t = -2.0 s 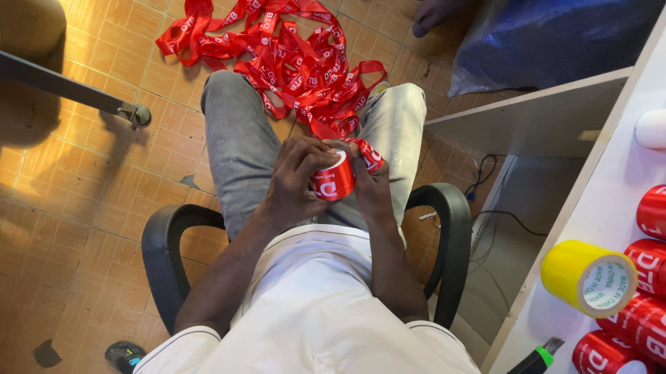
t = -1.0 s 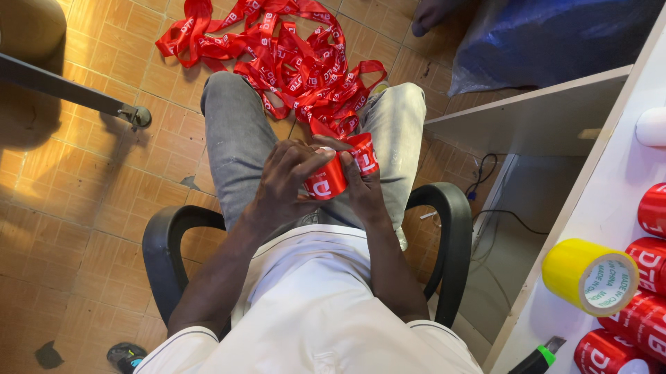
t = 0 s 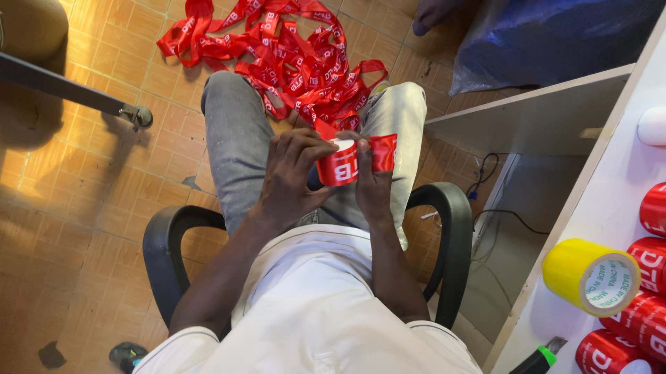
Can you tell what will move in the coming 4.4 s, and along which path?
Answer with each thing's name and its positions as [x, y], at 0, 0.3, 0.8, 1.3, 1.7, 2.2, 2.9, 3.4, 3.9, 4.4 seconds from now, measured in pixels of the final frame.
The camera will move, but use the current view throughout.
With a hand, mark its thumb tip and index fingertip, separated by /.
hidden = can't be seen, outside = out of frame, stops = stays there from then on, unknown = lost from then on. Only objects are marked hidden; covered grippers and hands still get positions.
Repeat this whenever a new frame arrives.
left hand: [344, 177]/[335, 149] [344, 175]/[333, 149] [344, 164]/[332, 142] [345, 169]/[337, 142] [351, 185]/[333, 155] [357, 184]/[332, 156] [355, 179]/[343, 156] [353, 188]/[343, 152] stops
right hand: [361, 145]/[339, 134] [344, 149]/[330, 133] [344, 148]/[333, 132] [351, 144]/[336, 131] [351, 152]/[332, 140] [349, 146]/[328, 135] [366, 146]/[336, 131] [369, 144]/[338, 124] [353, 144]/[340, 129] [354, 142]/[332, 125]

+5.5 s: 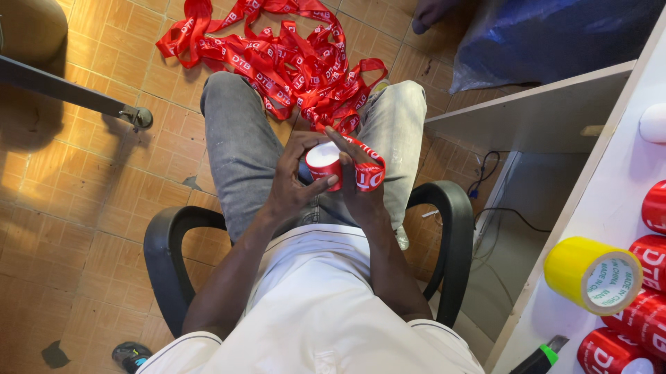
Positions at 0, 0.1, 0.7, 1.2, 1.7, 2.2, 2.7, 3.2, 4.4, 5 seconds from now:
left hand: [336, 176]/[327, 139] [338, 179]/[329, 143] [333, 172]/[326, 139] [336, 179]/[322, 153] [338, 171]/[325, 147] [344, 179]/[329, 150] [336, 182]/[320, 159] [338, 180]/[329, 151] [331, 176]/[332, 153] [333, 173]/[327, 145]
right hand: [337, 150]/[322, 133] [339, 151]/[325, 135] [338, 153]/[322, 128] [336, 160]/[319, 136] [332, 149]/[323, 128] [338, 147]/[329, 128] [340, 145]/[315, 135] [352, 149]/[321, 135] [343, 151]/[323, 132] [342, 151]/[323, 131]

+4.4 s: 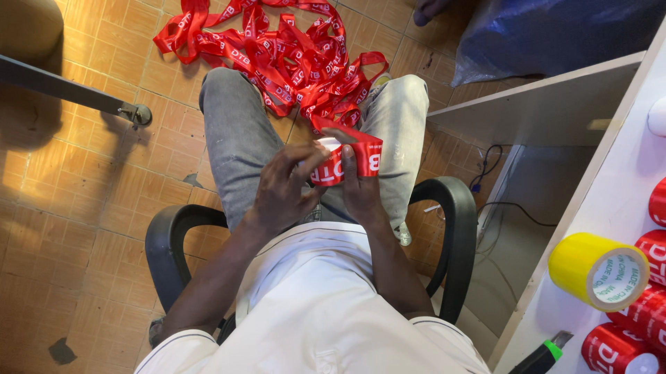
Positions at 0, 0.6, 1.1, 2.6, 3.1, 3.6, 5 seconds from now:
red printed ribbon roll on white core: [328, 162] [329, 160] [329, 170] [325, 168] [322, 169] [322, 169] [328, 177]
left hand: [332, 175]/[333, 152] [334, 171]/[328, 144] [339, 179]/[329, 152] [345, 176]/[327, 152] [335, 173]/[321, 152] [335, 171]/[321, 149] [341, 186]/[328, 158]
right hand: [344, 149]/[323, 130] [343, 149]/[323, 129] [340, 151]/[325, 135] [333, 152]/[317, 134] [327, 151]/[314, 135] [325, 153]/[312, 130] [354, 145]/[331, 140]

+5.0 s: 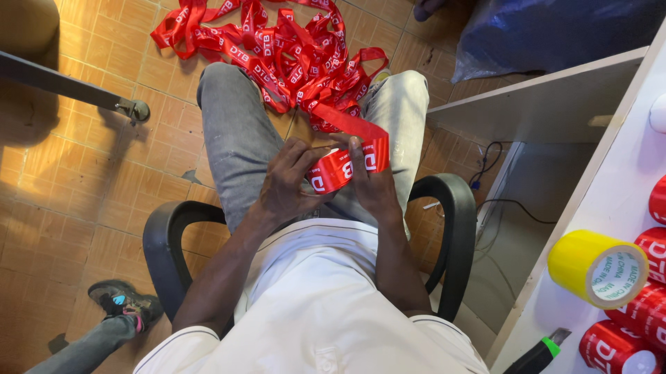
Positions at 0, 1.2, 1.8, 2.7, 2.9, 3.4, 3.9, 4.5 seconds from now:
red printed ribbon roll on white core: [328, 171] [325, 170] [323, 170] [328, 156] [326, 154] [325, 161] stops
left hand: [341, 181]/[328, 153] [334, 186]/[328, 155] [338, 183]/[327, 150] [332, 172]/[345, 162] [327, 170]/[336, 159] [329, 178]/[332, 162] [336, 171]/[322, 144] [335, 176]/[322, 148]
right hand: [354, 139]/[331, 134] [363, 140]/[344, 136] [363, 138]/[328, 140] [353, 142]/[329, 129] [352, 144]/[323, 125] [344, 140]/[320, 123] [341, 144]/[320, 132] [337, 143]/[311, 138]

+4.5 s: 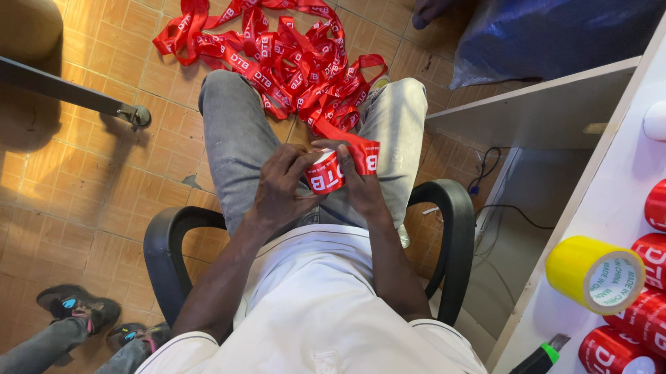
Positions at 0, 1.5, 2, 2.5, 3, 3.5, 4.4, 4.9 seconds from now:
left hand: [334, 183]/[322, 156] [336, 180]/[322, 155] [330, 184]/[322, 152] [326, 181]/[318, 155] [333, 173]/[324, 146] [328, 200]/[333, 180] [335, 180]/[317, 153] [334, 178]/[319, 153]

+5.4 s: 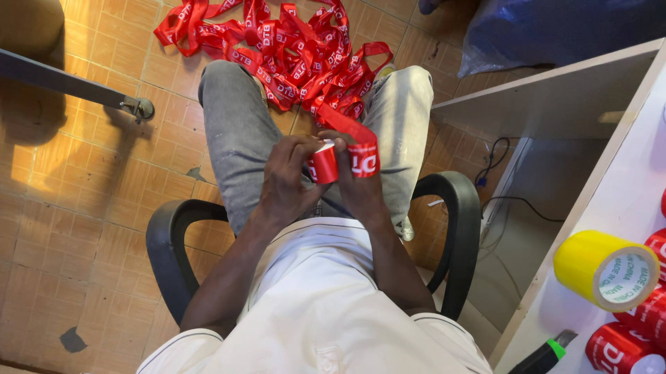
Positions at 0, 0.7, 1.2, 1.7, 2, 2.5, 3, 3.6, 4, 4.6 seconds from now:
left hand: [333, 168]/[323, 148] [328, 148]/[318, 149] [339, 186]/[322, 158] [332, 181]/[326, 158] [331, 185]/[309, 150] [334, 169]/[318, 147] [330, 174]/[318, 148] [336, 177]/[320, 156] [338, 183]/[318, 158] [338, 185]/[321, 157]
right hand: [337, 145]/[317, 139] [320, 147]/[309, 131] [338, 144]/[310, 137] [327, 153]/[304, 136] [331, 148]/[307, 137] [331, 147]/[314, 138] [332, 144]/[308, 137] [337, 146]/[312, 136] [334, 146]/[307, 137] [335, 140]/[310, 133]

